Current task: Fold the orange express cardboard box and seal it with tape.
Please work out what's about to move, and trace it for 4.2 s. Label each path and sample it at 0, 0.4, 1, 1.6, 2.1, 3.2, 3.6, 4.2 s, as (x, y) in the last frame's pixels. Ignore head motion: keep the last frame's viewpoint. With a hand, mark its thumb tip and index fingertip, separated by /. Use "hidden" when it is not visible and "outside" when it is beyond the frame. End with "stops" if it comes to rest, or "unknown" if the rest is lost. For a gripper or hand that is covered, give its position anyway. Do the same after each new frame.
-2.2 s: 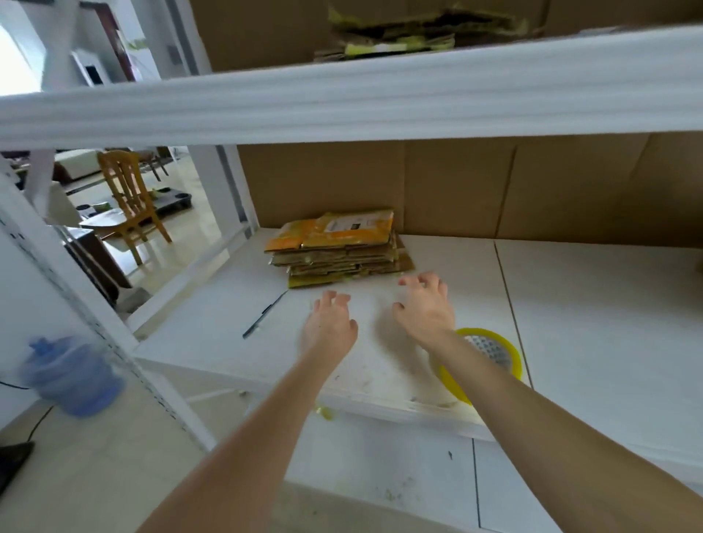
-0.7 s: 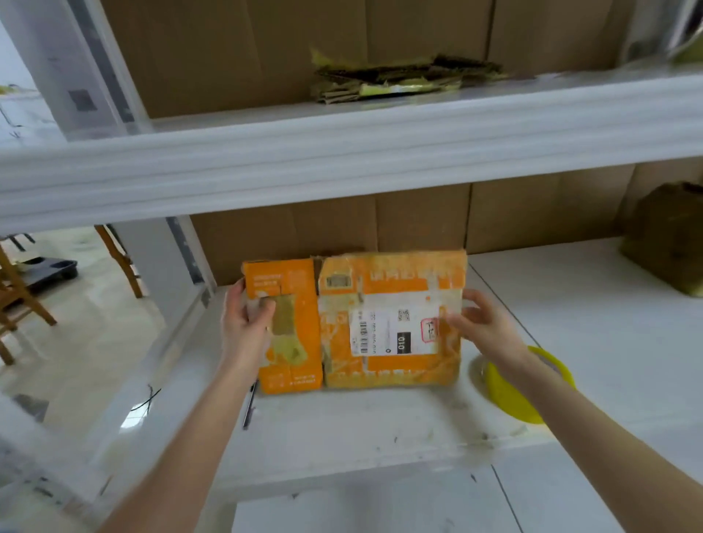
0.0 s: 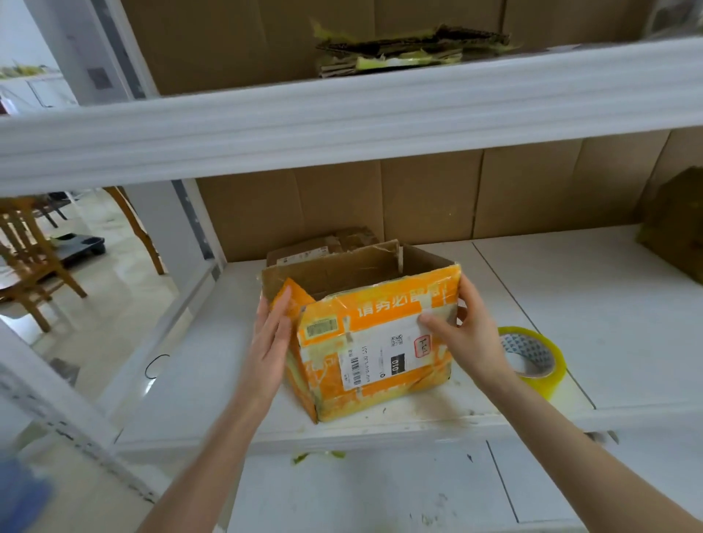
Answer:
orange cardboard box: (362, 330) (358, 339) (360, 348) (359, 334) (381, 322) (373, 338) (386, 345) (390, 348)
left hand: (289, 315)/(291, 284) (302, 340)/(316, 313) (310, 322)/(322, 302) (317, 298)/(323, 280) (288, 311)/(295, 334) (337, 299)/(326, 271) (361, 313)/(352, 293) (376, 340)/(363, 299)
right hand: (420, 312)/(438, 276) (418, 325)/(423, 302) (411, 299)/(417, 261) (396, 324)/(391, 275) (423, 314)/(423, 271) (404, 328)/(406, 295) (417, 331)/(420, 298) (493, 383)/(498, 352)

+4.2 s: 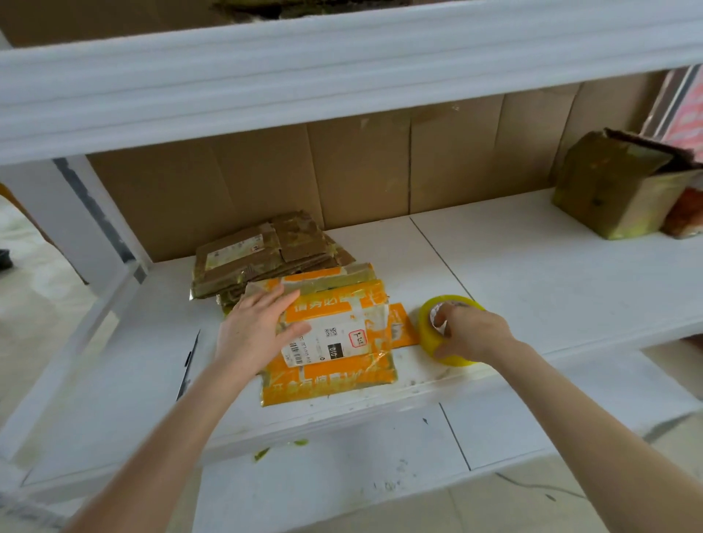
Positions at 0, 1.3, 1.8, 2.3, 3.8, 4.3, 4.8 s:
yellow tape roll: (451, 330) (295, 255) (291, 258) (307, 265) (348, 257) (385, 252) (454, 262)
left hand: (311, 326)/(297, 285) (246, 267)/(250, 278) (221, 295)/(224, 303) (243, 321)/(244, 324) (289, 310)/(279, 281) (361, 315)/(332, 272) (349, 322)/(330, 276)
right hand: (431, 351)/(435, 320) (296, 258)/(309, 223) (271, 254)/(278, 225) (275, 262)/(279, 229) (361, 247)/(343, 219) (385, 248)/(379, 207) (441, 255)/(417, 228)

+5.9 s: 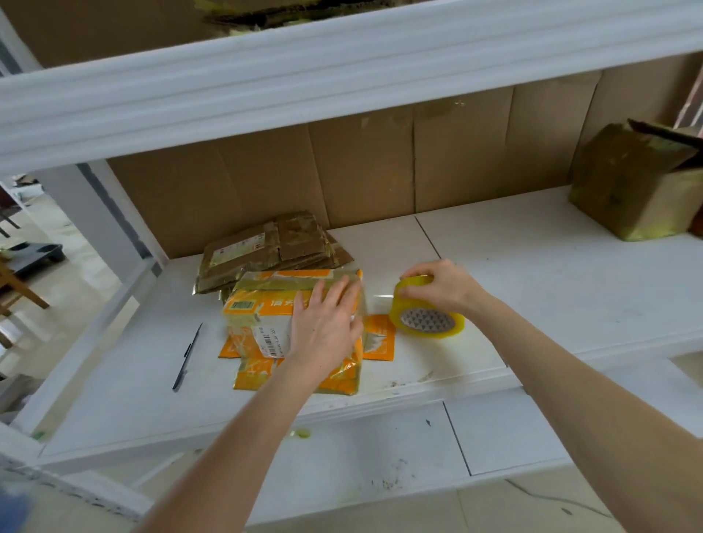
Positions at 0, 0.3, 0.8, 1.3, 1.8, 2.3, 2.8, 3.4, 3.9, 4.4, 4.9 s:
orange cardboard box: (297, 327) (294, 328) (284, 319) stops
yellow tape roll: (426, 309) (433, 312) (430, 314) (432, 313) (427, 314) (426, 313) (425, 318) (432, 305) (404, 304) (411, 303) (434, 293)
slim metal utility knife: (187, 357) (187, 357) (192, 332) (199, 301) (364, 280) (368, 287) (361, 278) (352, 267) (177, 326) (176, 361) (176, 361)
left hand: (359, 313)/(356, 277) (362, 315)/(343, 275) (201, 345)/(187, 334) (183, 319)/(181, 317) (349, 287)/(360, 276) (346, 300)/(355, 297) (345, 299)/(348, 296) (337, 276)/(344, 270) (160, 347)/(166, 336) (348, 253)/(350, 237) (410, 255)/(412, 257)
right hand: (397, 287)/(399, 282) (399, 279)/(396, 279) (391, 278)/(393, 283) (393, 275)/(393, 279) (396, 270)/(401, 280) (393, 272)/(395, 281) (395, 273)/(399, 285) (424, 259)/(422, 266) (394, 259)/(393, 264) (398, 262)/(394, 266) (426, 267)/(429, 243)

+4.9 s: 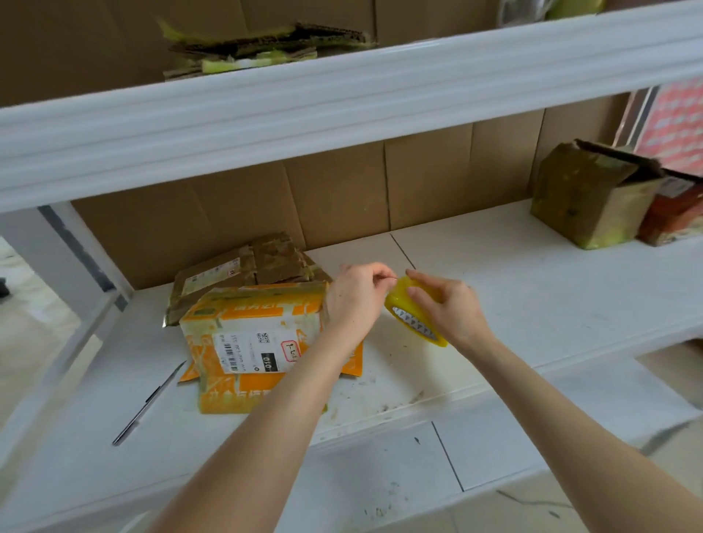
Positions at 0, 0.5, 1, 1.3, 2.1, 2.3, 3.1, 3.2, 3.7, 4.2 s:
orange cardboard box: (261, 345) (266, 343) (259, 358) (264, 365) (325, 349) (332, 343) (320, 336) (320, 335) (325, 337) (327, 337)
yellow tape roll: (417, 311) (453, 328) (453, 328) (453, 328) (453, 328) (453, 328) (453, 328) (453, 328) (440, 318) (395, 281)
left hand: (393, 276)/(395, 278) (276, 294)/(279, 279) (237, 315)/(215, 301) (229, 327)/(191, 312) (324, 335)/(299, 302) (320, 328)/(313, 306) (321, 336)/(325, 311) (321, 336)/(325, 313) (324, 334)/(330, 313) (366, 274)/(361, 264)
right hand: (410, 287)/(410, 263) (367, 296)/(366, 283) (303, 310)/(312, 334) (310, 340)/(297, 297) (352, 355)/(354, 329) (349, 340)/(352, 319) (337, 333)/(335, 326) (344, 333)/(338, 326) (428, 330)/(430, 315) (378, 282)/(395, 286)

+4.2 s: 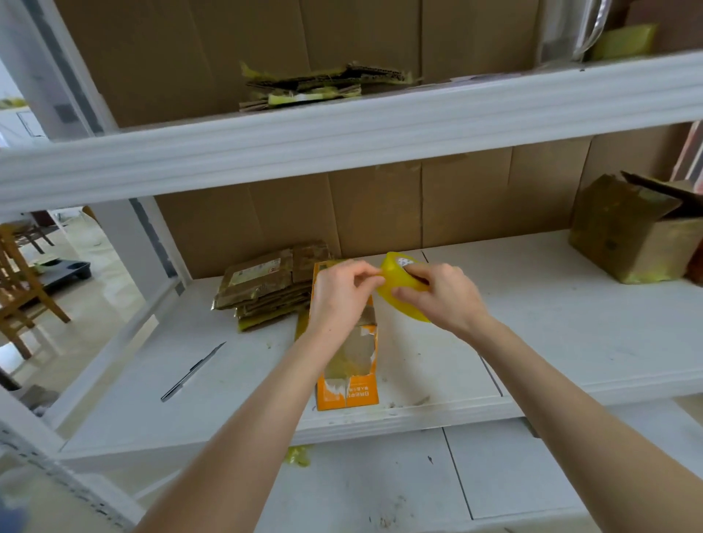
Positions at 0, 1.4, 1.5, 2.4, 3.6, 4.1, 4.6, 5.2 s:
orange cardboard box: (347, 335) (347, 335) (347, 335) (347, 335) (336, 327) (336, 328) (328, 322) (328, 322)
yellow tape roll: (408, 286) (428, 341) (431, 336) (414, 327) (408, 344) (424, 332) (391, 334) (404, 339)
slim metal utility knife: (193, 371) (193, 371) (193, 371) (193, 371) (193, 371) (193, 371) (193, 371) (219, 332)
left hand: (383, 278)/(380, 269) (290, 304)/(297, 307) (283, 313)/(288, 314) (272, 329)/(277, 329) (317, 355)/(341, 319) (311, 348)/(340, 316) (273, 338)/(263, 316) (205, 355)/(208, 345)
right hand: (392, 285)/(407, 291) (432, 331)/(419, 329) (422, 327)/(418, 326) (398, 313)/(401, 308) (399, 341)/(398, 319) (405, 320)/(408, 308) (377, 317)/(376, 318) (383, 323)/(381, 310)

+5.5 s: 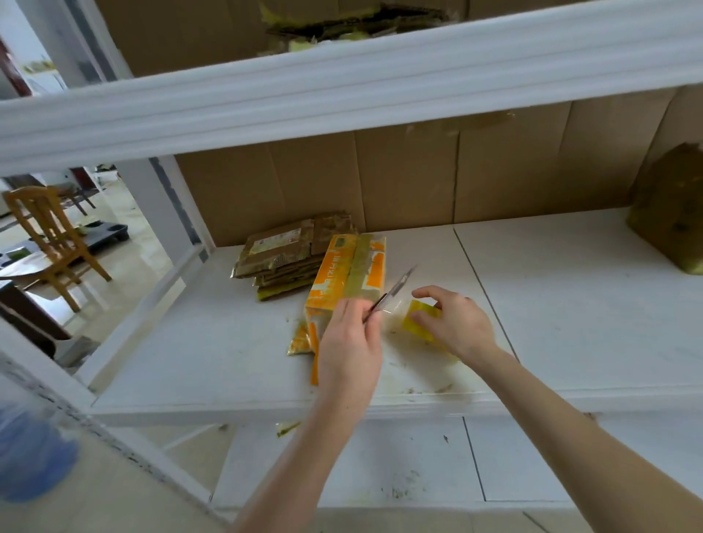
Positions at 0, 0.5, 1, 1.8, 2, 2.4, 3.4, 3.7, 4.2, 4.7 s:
orange cardboard box: (343, 290) (343, 290) (343, 290) (343, 290) (343, 290) (343, 290) (343, 290) (343, 290) (351, 303) (352, 309)
yellow tape roll: (431, 321) (458, 326) (458, 326) (460, 332) (447, 325) (433, 315) (469, 314) (475, 311) (482, 339) (482, 339)
slim metal utility knife: (388, 295) (378, 295) (400, 322) (385, 344) (322, 311) (243, 326) (237, 340) stops
left hand: (373, 310)/(371, 308) (365, 307)/(364, 307) (384, 344)/(392, 318) (371, 349)/(381, 337) (314, 322)/(318, 302) (228, 339)/(232, 337) (447, 279)/(445, 283) (410, 272)/(405, 276) (332, 307)/(320, 276) (315, 308)/(314, 283)
right hand: (412, 307)/(412, 291) (425, 311)/(423, 303) (428, 301)/(427, 307) (446, 289)/(441, 298) (436, 282)/(433, 290) (424, 281)/(422, 283) (456, 293)/(473, 261) (461, 310)/(460, 291) (351, 326)/(370, 290) (371, 310)/(386, 281)

